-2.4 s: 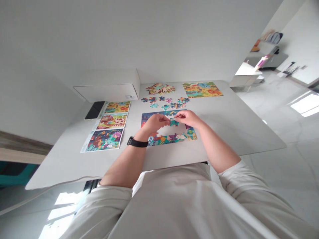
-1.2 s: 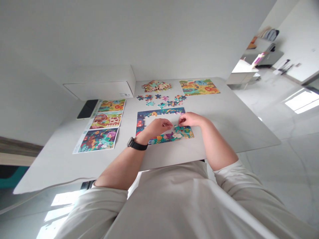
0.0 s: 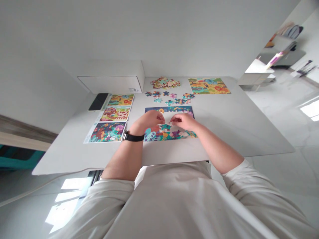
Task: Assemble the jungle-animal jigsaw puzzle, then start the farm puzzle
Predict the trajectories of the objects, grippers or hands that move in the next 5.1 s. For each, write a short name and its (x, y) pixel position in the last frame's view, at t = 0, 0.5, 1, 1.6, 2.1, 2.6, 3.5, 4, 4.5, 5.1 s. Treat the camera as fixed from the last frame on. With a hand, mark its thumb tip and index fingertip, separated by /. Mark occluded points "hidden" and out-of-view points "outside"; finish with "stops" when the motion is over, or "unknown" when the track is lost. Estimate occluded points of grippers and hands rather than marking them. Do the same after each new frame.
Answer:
dark teal puzzle piece: (166, 127) (168, 127) (171, 117) (171, 124) (171, 126) stops
left hand: (163, 123)/(164, 124) (165, 122)/(166, 124) (169, 115)/(168, 115) (169, 124)/(169, 123) (168, 126)/(168, 126) (168, 127)/(168, 125) (168, 131)/(167, 125) (165, 120)/(165, 119) (155, 101)/(155, 95) (155, 104)/(158, 97)
right hand: (171, 124)/(170, 123) (171, 124)/(170, 124) (172, 120)/(174, 118) (174, 122)/(173, 120) (173, 127)/(172, 124) (173, 127)/(172, 124) (174, 131)/(174, 127) (175, 124)/(173, 123) (179, 117)/(178, 118) (182, 114)/(181, 116)

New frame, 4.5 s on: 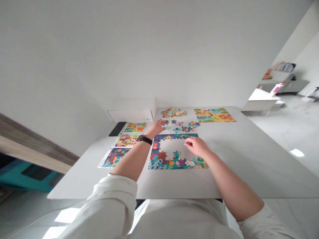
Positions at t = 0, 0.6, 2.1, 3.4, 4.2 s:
light turquoise puzzle piece: hidden hidden (183, 145) (182, 153) (182, 153)
left hand: (165, 129)/(165, 124) (165, 131)/(167, 125) (182, 145)/(180, 143) (178, 147)/(178, 144) (180, 154)/(180, 148)
right hand: (186, 145)/(185, 146) (189, 142)/(188, 144) (183, 144)/(185, 143) (185, 153)/(184, 151) (186, 154)/(186, 151)

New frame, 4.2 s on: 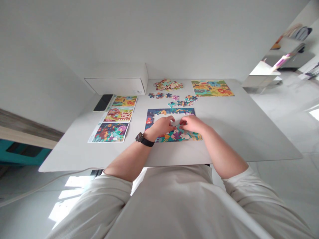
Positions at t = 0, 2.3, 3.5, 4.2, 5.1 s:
turquoise and navy puzzle piece: (171, 104) (171, 104) (181, 115) (182, 116) (183, 114)
right hand: (180, 128)/(180, 126) (185, 117)/(183, 115) (183, 117)/(183, 117) (183, 119)/(184, 118) (188, 116)/(188, 116)

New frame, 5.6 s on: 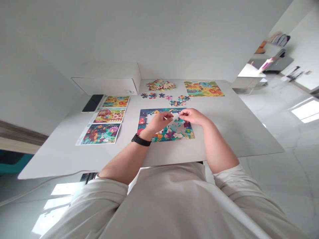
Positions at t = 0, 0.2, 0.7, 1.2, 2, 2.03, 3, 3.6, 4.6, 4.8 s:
turquoise and navy puzzle piece: (176, 116) (176, 119) (173, 119) (172, 120) stops
left hand: (172, 119)/(173, 118) (173, 121)/(173, 121) (170, 121)/(168, 123) (169, 122)/(167, 124) (169, 123)/(170, 122) (169, 123)/(170, 122) (172, 127)/(172, 127) (160, 97)/(161, 98) (165, 101)/(166, 98) (165, 100)/(166, 97)
right hand: (178, 118)/(179, 119) (175, 118)/(175, 119) (175, 118)/(174, 117) (174, 120)/(173, 119) (174, 123)/(174, 120) (174, 123)/(174, 120) (173, 123)/(173, 123) (179, 112)/(176, 111) (184, 107)/(184, 101) (184, 107)/(183, 102)

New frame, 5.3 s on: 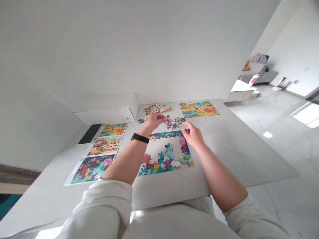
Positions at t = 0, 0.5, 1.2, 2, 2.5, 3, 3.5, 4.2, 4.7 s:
pink puzzle piece: (168, 120) (173, 131) (175, 132) (174, 138) (179, 140) (180, 140) (180, 140) (178, 140) (176, 140)
left hand: (167, 120)/(164, 119) (172, 131)/(169, 133) (169, 134)/(167, 130) (171, 141)/(174, 137) (173, 142)/(176, 139) (173, 143)/(176, 140) (176, 144)/(179, 142) (176, 147)/(179, 143) (171, 132)/(173, 130)
right hand: (183, 130)/(182, 125) (176, 132)/(178, 136) (177, 133)/(180, 137) (184, 132)/(185, 136) (185, 137)/(183, 139) (185, 138)/(184, 139) (184, 137)/(181, 137) (184, 142)/(180, 143) (183, 140)/(178, 139)

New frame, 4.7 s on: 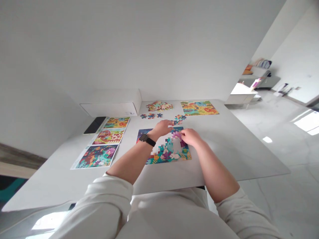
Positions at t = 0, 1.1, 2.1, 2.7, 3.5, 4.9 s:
orange and teal puzzle piece: hidden (176, 120) (174, 120) (155, 139) (155, 142) (156, 142)
left hand: (172, 127)/(173, 126) (178, 120)/(176, 117) (174, 117)/(171, 120) (155, 134)/(153, 136) (156, 135)/(155, 139) (152, 137)/(151, 139)
right hand: (182, 135)/(178, 135) (180, 134)/(179, 136) (183, 131)/(180, 132) (162, 133)/(160, 130) (160, 142)/(160, 143) (161, 142)/(161, 140)

